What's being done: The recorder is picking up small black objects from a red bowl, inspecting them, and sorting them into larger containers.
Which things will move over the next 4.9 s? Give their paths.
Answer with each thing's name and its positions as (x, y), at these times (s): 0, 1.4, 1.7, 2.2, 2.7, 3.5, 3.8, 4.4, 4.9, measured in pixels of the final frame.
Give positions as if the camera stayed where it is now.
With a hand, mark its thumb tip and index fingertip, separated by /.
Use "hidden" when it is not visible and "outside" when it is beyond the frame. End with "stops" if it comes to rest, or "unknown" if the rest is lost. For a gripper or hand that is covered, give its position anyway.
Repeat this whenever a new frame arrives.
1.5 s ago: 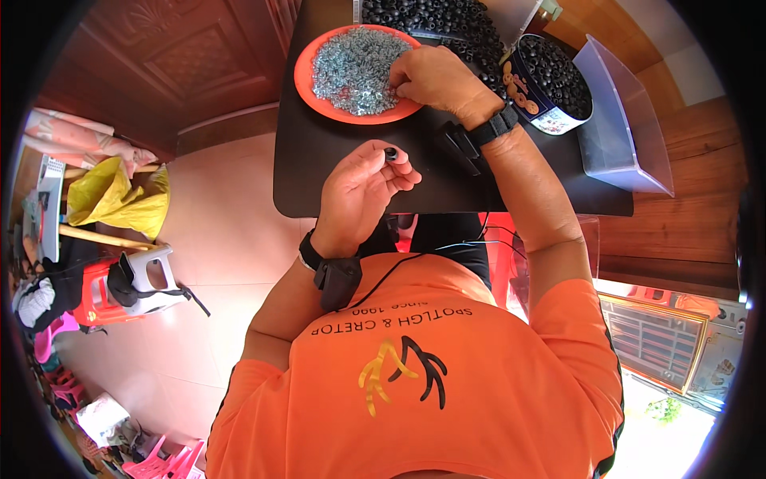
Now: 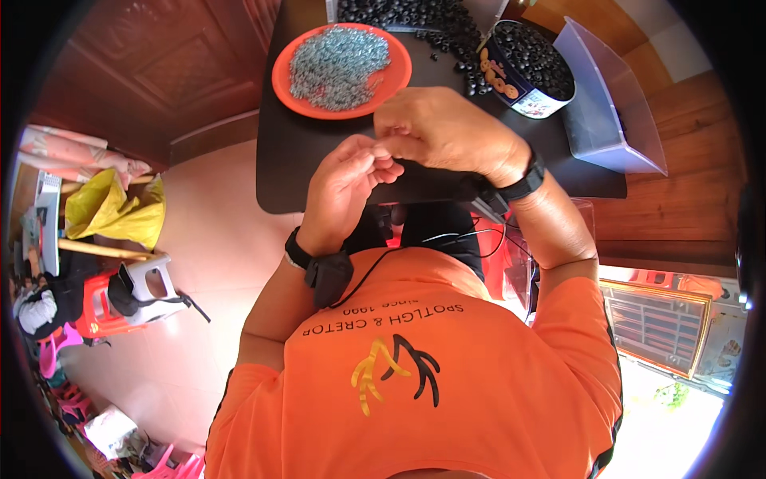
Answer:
black plastic bead shell: hidden (376, 139) (387, 136) (395, 141) (396, 145) (393, 149) (402, 151) (405, 153) (416, 162)
small black plastic insert: hidden (413, 103) (416, 111) (401, 137) hidden hidden hidden hidden hidden
left hand: (365, 151)/(380, 155) (358, 138)/(383, 141) (368, 135)/(391, 136) (379, 140)/(397, 144) (379, 139)/(396, 143) (376, 141)/(392, 147) (384, 143)/(408, 142) (388, 145)/(406, 146) (400, 152)/(418, 155)
right hand: (386, 146)/(396, 138) (422, 104)/(406, 97) (424, 114)/(414, 107) (406, 150)/(408, 138) (402, 160)/(407, 132) (404, 156)/(408, 140) (402, 166)/(412, 140) (408, 162)/(417, 141) (427, 173)/(436, 156)

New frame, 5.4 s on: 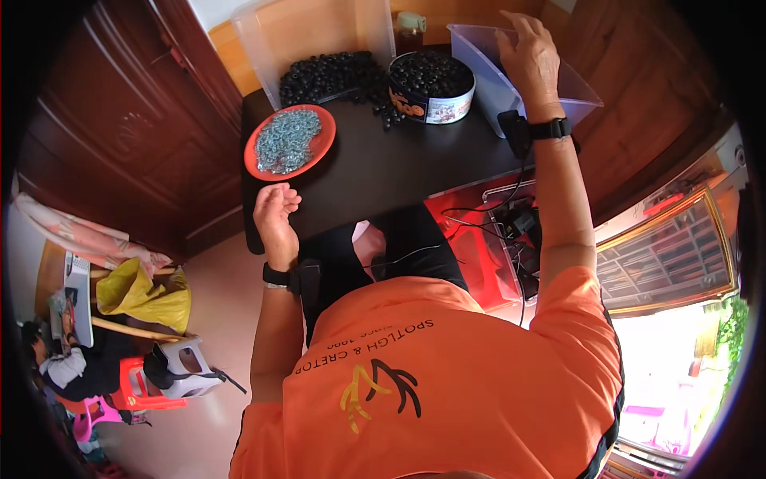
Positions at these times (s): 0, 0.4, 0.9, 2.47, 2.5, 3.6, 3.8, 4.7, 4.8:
red bowl of small metal springs: (290, 143) (290, 143) (290, 143) (290, 143) (290, 143) (289, 144) (286, 146) (266, 180) (266, 180)
left hand: (275, 188)/(285, 185) (285, 188)/(294, 186) (293, 191)/(302, 193) (294, 188)/(304, 188) (294, 188)/(304, 188) (272, 179)/(282, 172) (264, 182)/(273, 177) (232, 230)/(245, 221) (232, 228)/(246, 219)
right hand: (495, 29)/(498, 14) (380, 95)/(374, 91) (362, 97)/(359, 97) (355, 121)/(356, 113) (354, 122)/(356, 114) (357, 133)/(357, 123) (355, 134)/(355, 125) (351, 123)/(351, 116) (343, 111)/(345, 105)

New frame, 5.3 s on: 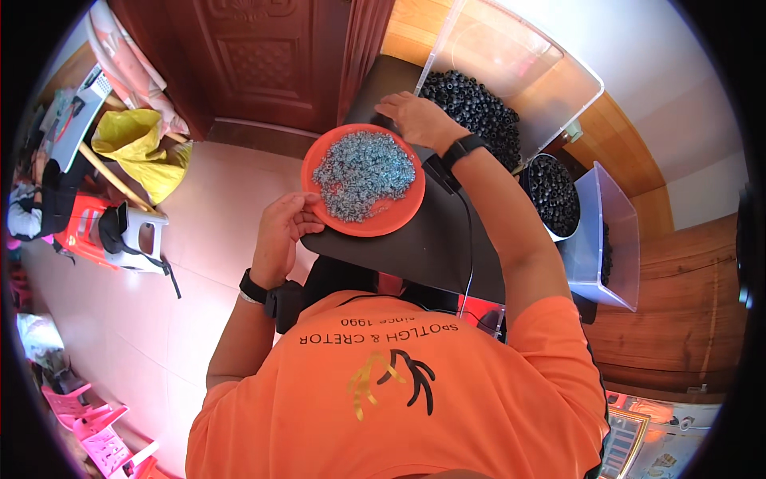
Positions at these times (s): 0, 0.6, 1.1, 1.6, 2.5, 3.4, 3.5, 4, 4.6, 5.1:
red bowl of small metal springs: (363, 180) (372, 162) (387, 146) (386, 139) stops
black plastic bead shell: hidden hidden hidden hidden (446, 140) (437, 156) (435, 159) stops
left hand: (297, 196)/(318, 197) (303, 170)/(321, 170) (327, 152)/(340, 154) (317, 173)/(326, 168) (358, 203)/(366, 204) (428, 150)/(437, 156) (424, 150)/(435, 156) stops
right hand: (399, 123)/(383, 110) (441, 152)/(421, 133) (482, 149)/(475, 131) (459, 149)/(459, 144) (446, 150)/(447, 139) (434, 169)/(443, 148) stops

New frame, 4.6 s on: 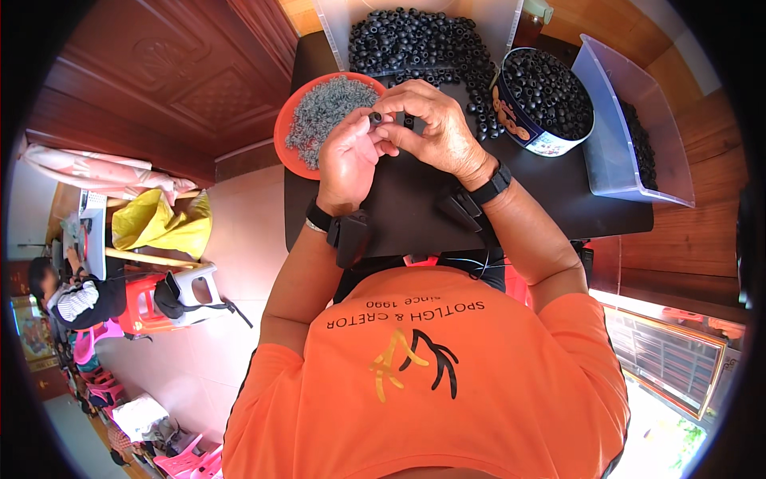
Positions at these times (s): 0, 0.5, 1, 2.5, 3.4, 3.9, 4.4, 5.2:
black plastic bead shell: (375, 119) (379, 119) (380, 120) (314, 108) (348, 119) (344, 118) stops
left hand: (359, 117)/(382, 112) (363, 118)/(383, 113) (365, 117)/(387, 116) (301, 115)/(317, 110) (333, 120)/(353, 121) stops
right hand: (385, 131)/(379, 109) (387, 129)/(382, 109) (388, 125)/(376, 110) (366, 117)/(360, 115) (356, 118)/(347, 111) (355, 126)/(345, 110) (357, 125)/(343, 112) (432, 105)/(426, 94)

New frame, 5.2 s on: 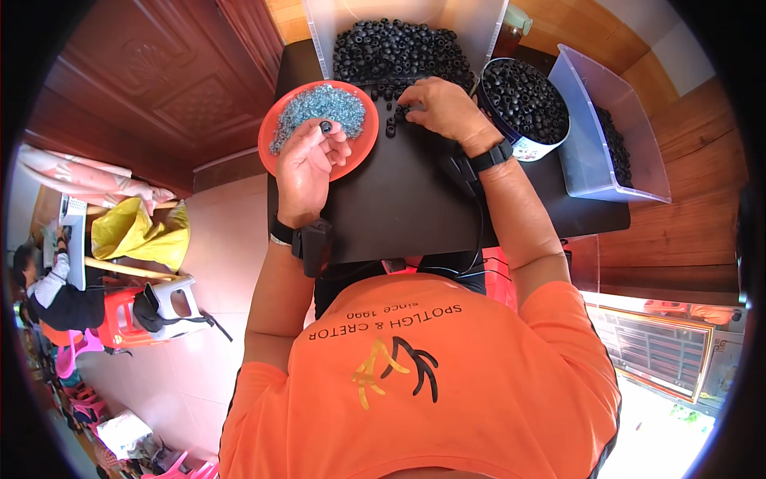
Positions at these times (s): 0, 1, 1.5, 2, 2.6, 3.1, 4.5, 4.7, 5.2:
black plastic bead shell: (326, 127) (334, 130) (334, 132) (338, 133) (344, 134) stops
left hand: (312, 128)/(333, 128) (320, 132)/(341, 133) (323, 134)/(343, 136) (324, 135)/(344, 136) (329, 134)/(352, 137) (327, 135)/(352, 138) (334, 134)/(357, 132) stops
right hand: (412, 114)/(407, 103) (409, 102)/(402, 101) (415, 99)/(406, 98) (401, 105)/(397, 104) (376, 118)/(366, 107) (372, 120)/(357, 113) (353, 149)/(345, 124) stops

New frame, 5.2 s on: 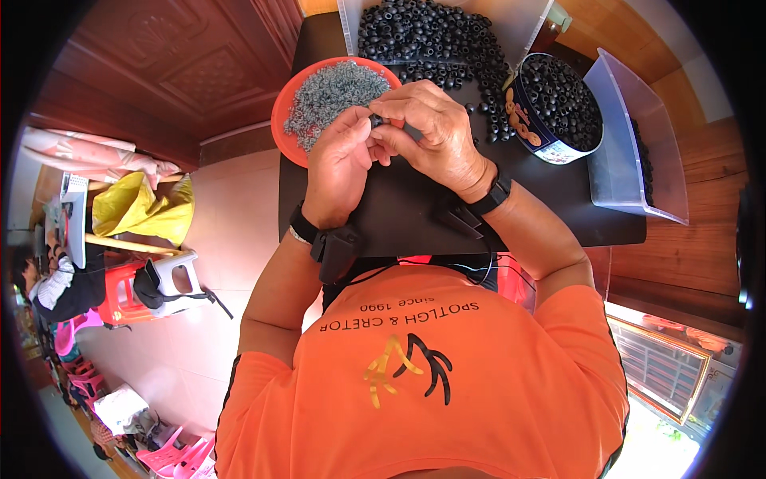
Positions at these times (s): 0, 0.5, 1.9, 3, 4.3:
left hand: (362, 118)/(385, 118) (356, 115)/(380, 115) (356, 117)/(381, 116) (339, 106)/(357, 113) (358, 112)/(377, 112)
right hand: (379, 132)/(377, 107) (382, 125)/(375, 108) (369, 132)/(368, 110) (515, 50)/(516, 37) (382, 127)/(375, 100)

